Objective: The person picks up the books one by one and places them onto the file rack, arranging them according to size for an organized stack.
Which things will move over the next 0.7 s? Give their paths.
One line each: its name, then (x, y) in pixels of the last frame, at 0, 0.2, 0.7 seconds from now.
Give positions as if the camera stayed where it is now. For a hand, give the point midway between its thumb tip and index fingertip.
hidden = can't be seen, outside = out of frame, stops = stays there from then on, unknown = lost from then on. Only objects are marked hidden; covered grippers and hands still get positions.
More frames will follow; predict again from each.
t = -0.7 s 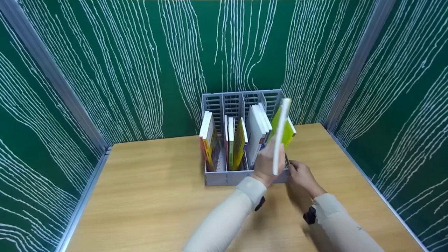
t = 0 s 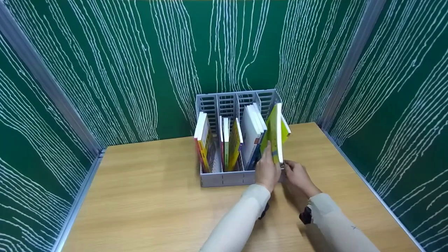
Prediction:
left hand: (281, 149) (277, 149) (281, 159)

